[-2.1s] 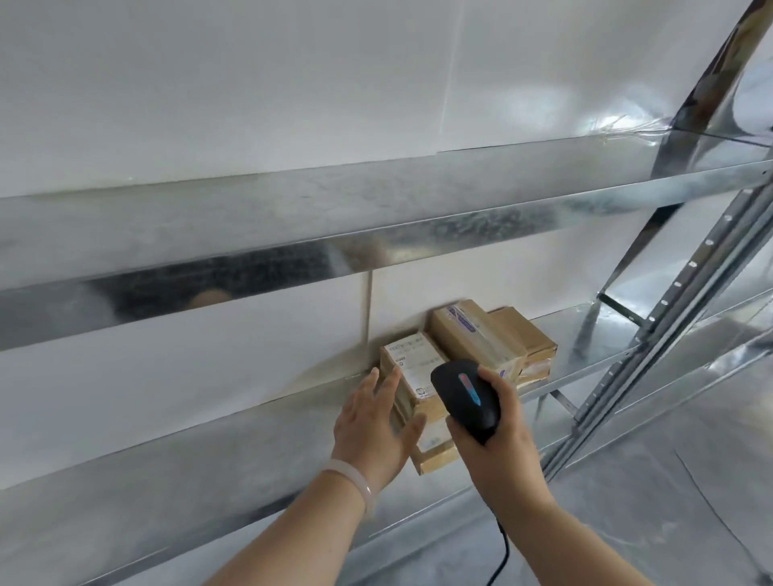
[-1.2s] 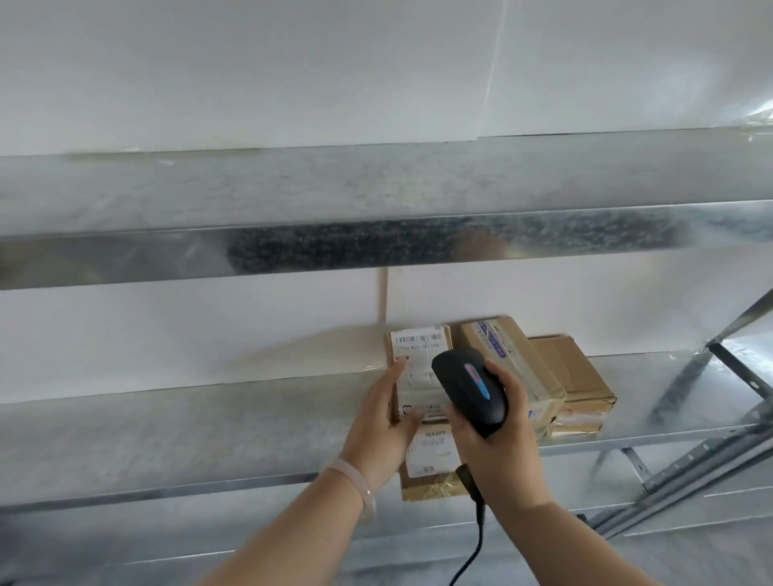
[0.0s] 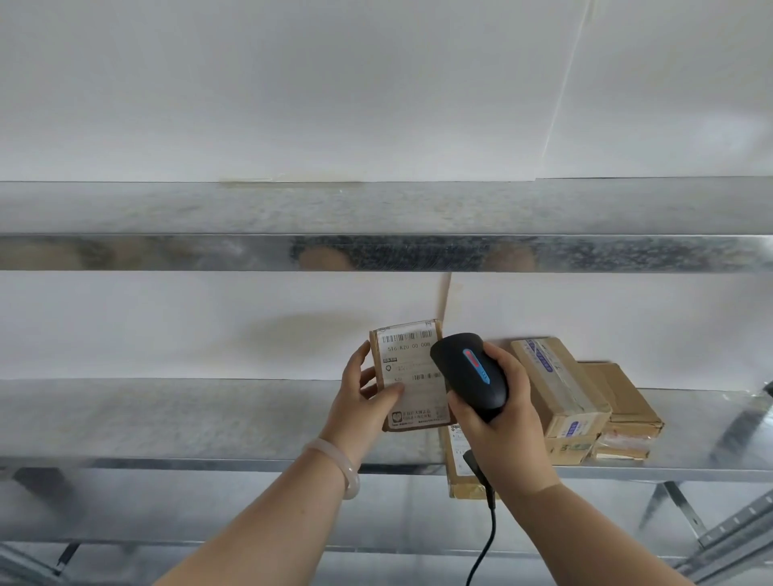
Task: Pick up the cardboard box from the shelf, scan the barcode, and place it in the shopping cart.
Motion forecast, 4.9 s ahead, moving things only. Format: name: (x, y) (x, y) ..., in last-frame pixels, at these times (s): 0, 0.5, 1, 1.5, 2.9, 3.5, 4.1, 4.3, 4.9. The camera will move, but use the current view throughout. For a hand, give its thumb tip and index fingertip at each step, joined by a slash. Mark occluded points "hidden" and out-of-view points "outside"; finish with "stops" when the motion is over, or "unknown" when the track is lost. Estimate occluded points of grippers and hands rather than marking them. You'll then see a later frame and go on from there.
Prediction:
black barcode scanner: (471, 376) (448, 377) (455, 380) (411, 401) outside outside outside outside outside
small cardboard box with white label: (412, 376) (397, 382) (400, 385) (356, 388) outside outside outside outside outside
left hand: (398, 381)/(375, 341) (386, 387)/(367, 356) (391, 395)/(361, 348) (352, 402)/(312, 356) outside outside unknown
right hand: (452, 399)/(480, 349) (432, 402)/(456, 351) (439, 403)/(463, 352) (398, 434)/(414, 370) outside outside outside outside outside

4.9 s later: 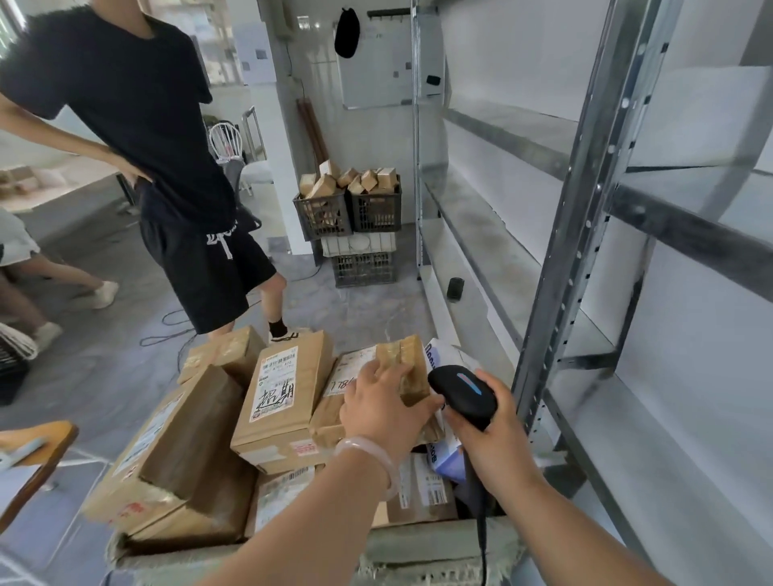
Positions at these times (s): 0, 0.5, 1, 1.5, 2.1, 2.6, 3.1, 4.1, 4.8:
black barcode scanner: (464, 396) (481, 406) (536, 545) outside hidden hidden hidden hidden hidden
small cardboard box with white label: (406, 369) (419, 387) (419, 400) stops
left hand: (441, 390)/(410, 358) (438, 412)/(423, 373) (456, 526)/(457, 445) outside unknown
right hand: (442, 410)/(470, 373) (459, 423)/(491, 380) (499, 556)/(568, 520) outside unknown

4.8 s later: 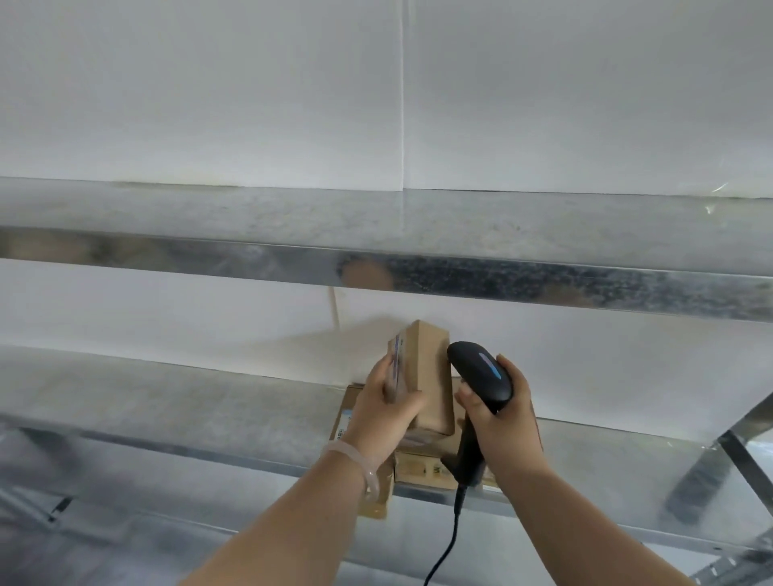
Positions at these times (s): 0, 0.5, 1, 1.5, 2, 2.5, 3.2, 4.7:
black barcode scanner: (482, 377) (405, 372) (324, 375) (188, 452) (89, 469) outside outside outside
cardboard box with purple-printed tape: (420, 377) (358, 386) (281, 395) (144, 398) (54, 429) outside outside outside
left hand: (426, 391)/(414, 353) (359, 391)/(340, 365) (265, 408)/(250, 369) (127, 423)/(74, 381) (36, 456)/outside outside outside unknown
right hand: (459, 385)/(492, 356) (387, 397)/(418, 345) (308, 401)/(334, 345) (186, 485)/(172, 423) (82, 505)/(76, 446) outside outside outside

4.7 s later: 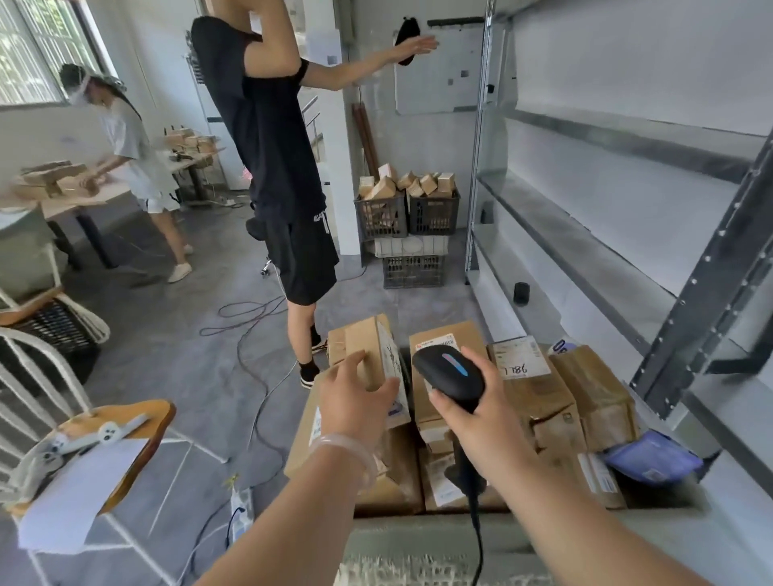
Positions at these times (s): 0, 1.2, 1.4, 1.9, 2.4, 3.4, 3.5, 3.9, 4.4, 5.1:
black barcode scanner: (451, 377) (438, 375) (442, 379) (644, 453) hidden hidden hidden hidden hidden hidden
cardboard box with purple-printed tape: (368, 369) (400, 381) (397, 389) stops
left hand: (391, 372)/(363, 347) (415, 403)/(394, 359) (417, 403)/(394, 354) (575, 431)/(554, 354) unknown
right hand: (430, 391)/(460, 347) (416, 386)/(447, 350) (422, 392)/(456, 352) (602, 462)/(672, 422) unknown

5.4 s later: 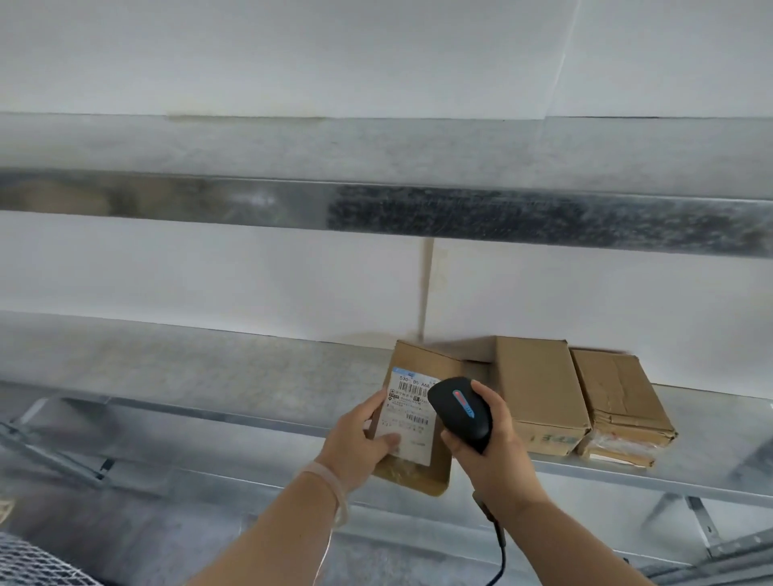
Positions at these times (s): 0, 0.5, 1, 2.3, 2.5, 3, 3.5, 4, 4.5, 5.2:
black barcode scanner: (461, 413) (334, 369) (80, 432) outside outside outside outside outside outside outside
flat cardboard box with blue-and-white label: (417, 416) (280, 381) (52, 440) outside outside outside outside outside outside outside
left hand: (397, 437)/(389, 388) (276, 427)/(235, 367) (51, 517)/outside outside outside outside outside outside outside outside
right hand: (445, 433)/(470, 383) (320, 401)/(339, 339) (80, 480)/(62, 396) outside outside outside outside outside outside outside

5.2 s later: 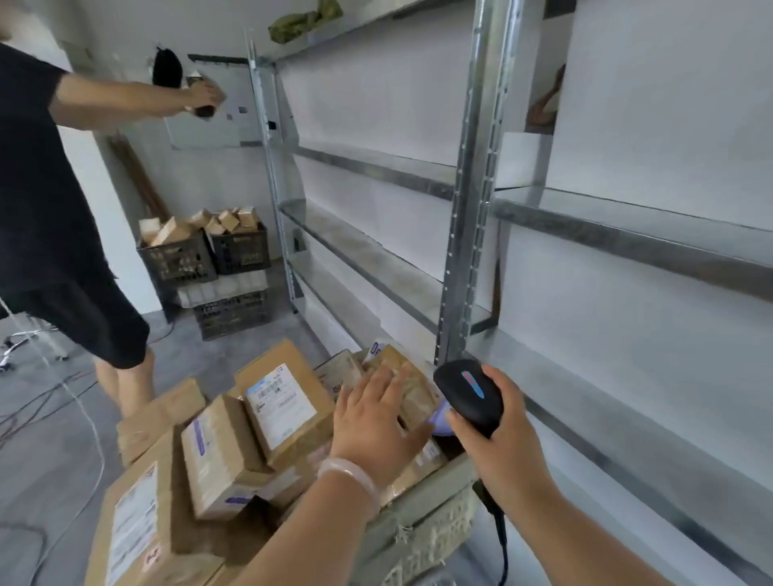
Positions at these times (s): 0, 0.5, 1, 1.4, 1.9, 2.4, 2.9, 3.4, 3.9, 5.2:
black barcode scanner: (470, 396) outside hidden hidden hidden hidden hidden hidden hidden hidden
left hand: (429, 412)/(402, 352) outside unknown
right hand: (448, 415)/(480, 366) outside unknown

